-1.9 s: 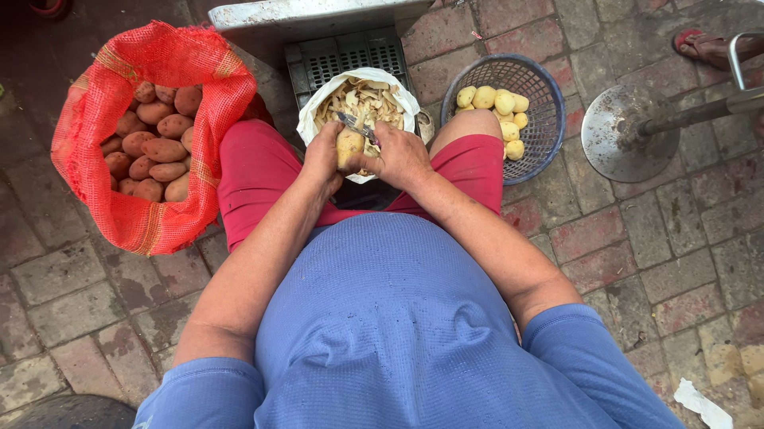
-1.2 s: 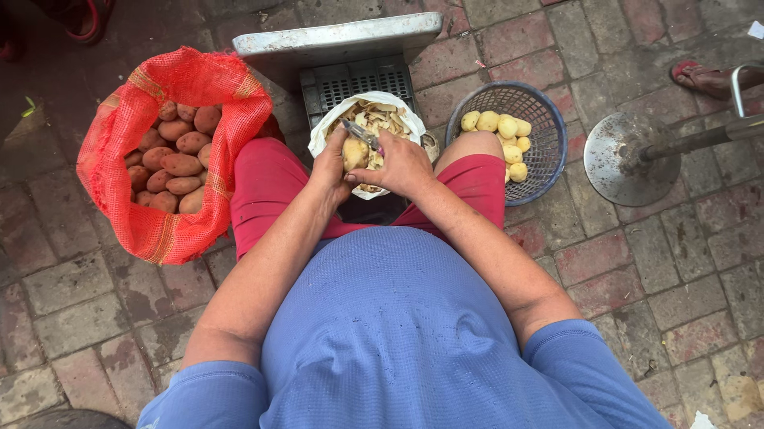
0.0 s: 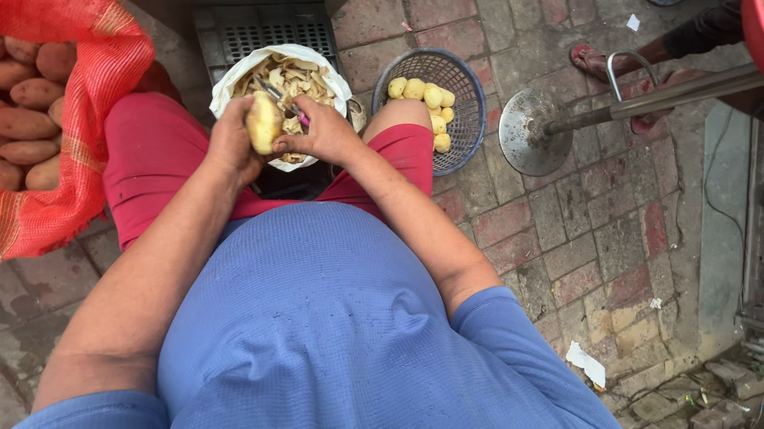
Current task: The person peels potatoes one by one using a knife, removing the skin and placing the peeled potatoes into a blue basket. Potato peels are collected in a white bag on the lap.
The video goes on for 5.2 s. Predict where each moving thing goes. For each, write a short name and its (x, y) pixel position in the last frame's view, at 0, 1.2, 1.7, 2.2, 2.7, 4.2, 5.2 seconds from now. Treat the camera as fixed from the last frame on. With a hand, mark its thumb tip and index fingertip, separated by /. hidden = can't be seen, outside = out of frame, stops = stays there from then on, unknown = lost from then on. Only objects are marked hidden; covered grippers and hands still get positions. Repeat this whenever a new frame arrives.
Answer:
metal peeling knife with pink handle: (286, 102) (282, 122) (282, 129) (281, 135) (293, 110) (285, 114) (285, 125)
left hand: (248, 102)/(272, 101) (253, 104)/(278, 101) (264, 95)/(289, 108) (251, 99)/(280, 104) (256, 114)/(276, 99) (254, 103)/(273, 87) (248, 98)/(276, 105)
right hand: (275, 149)/(292, 109) (266, 158)/(299, 130) (269, 160)/(303, 137) (269, 147)/(299, 137) (277, 154)/(298, 116) (267, 161)/(303, 131) (274, 144)/(300, 135)

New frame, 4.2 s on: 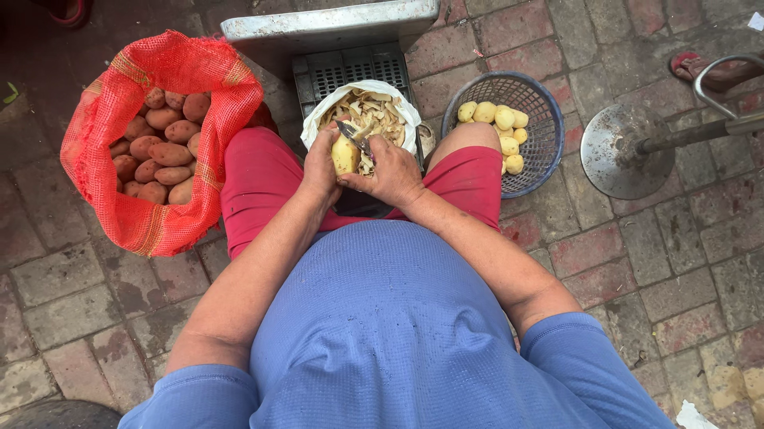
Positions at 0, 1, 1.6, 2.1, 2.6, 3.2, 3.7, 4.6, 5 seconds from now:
right hand: (339, 181)/(372, 153) (346, 166)/(369, 157) (348, 176)/(368, 141) (346, 168)/(375, 150) (339, 175)/(371, 157) (342, 174)/(370, 161) (348, 170)/(370, 143) (344, 174)/(374, 150) (343, 164)/(373, 152)

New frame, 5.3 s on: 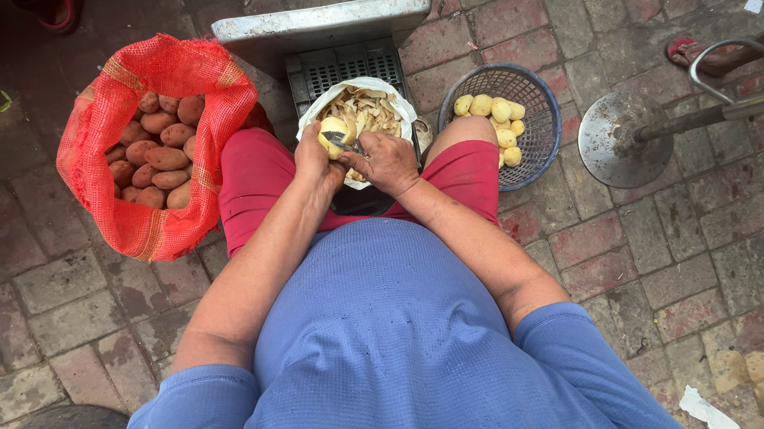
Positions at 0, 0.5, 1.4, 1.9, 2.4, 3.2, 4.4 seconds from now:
partly peeled potato: (334, 136) (343, 147) (340, 156) (336, 160) (334, 141) (346, 155) (346, 144)
metal peeling knife with pink handle: (347, 145) (359, 143) (358, 125) (352, 143) (345, 156) (362, 131) (356, 145)
left hand: (314, 124)/(330, 120) (330, 128)/(342, 130) (332, 140)/(349, 123) (325, 134)/(340, 120) (318, 129)/(332, 122) (335, 135)/(347, 122) (335, 124)/(351, 109)
right hand: (340, 158)/(368, 152) (344, 163)/(375, 154) (347, 175)/(369, 133) (337, 184)/(362, 150) (335, 171)/(363, 161) (345, 170)/(375, 142) (343, 161)/(370, 152)

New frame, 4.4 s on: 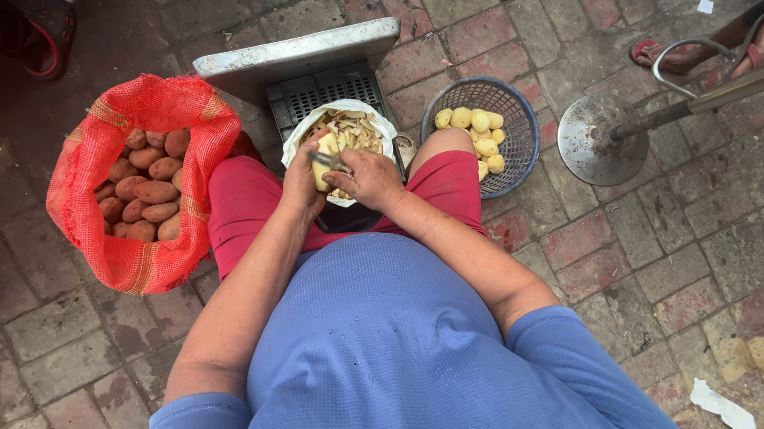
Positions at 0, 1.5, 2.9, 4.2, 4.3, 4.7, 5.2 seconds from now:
partly peeled potato: (325, 163) (327, 160) (313, 167) (323, 180) (325, 181) (314, 172) (319, 180)
metal peeling knife with pink handle: (334, 163) (335, 165) (331, 150) (330, 167) (330, 169) (327, 182) (336, 153)
left hand: (312, 145)/(327, 129) (313, 142)/(337, 142) (302, 147)/(317, 139) (314, 153)/(334, 162) (318, 155)/(336, 164) (302, 159)/(325, 155) (307, 162)/(326, 157)
right hand: (322, 179)/(349, 168) (325, 179)/(351, 164) (319, 200)/(349, 163) (325, 202)/(348, 172) (323, 202)/(349, 176) (323, 194)/(344, 178) (330, 199)/(347, 161)

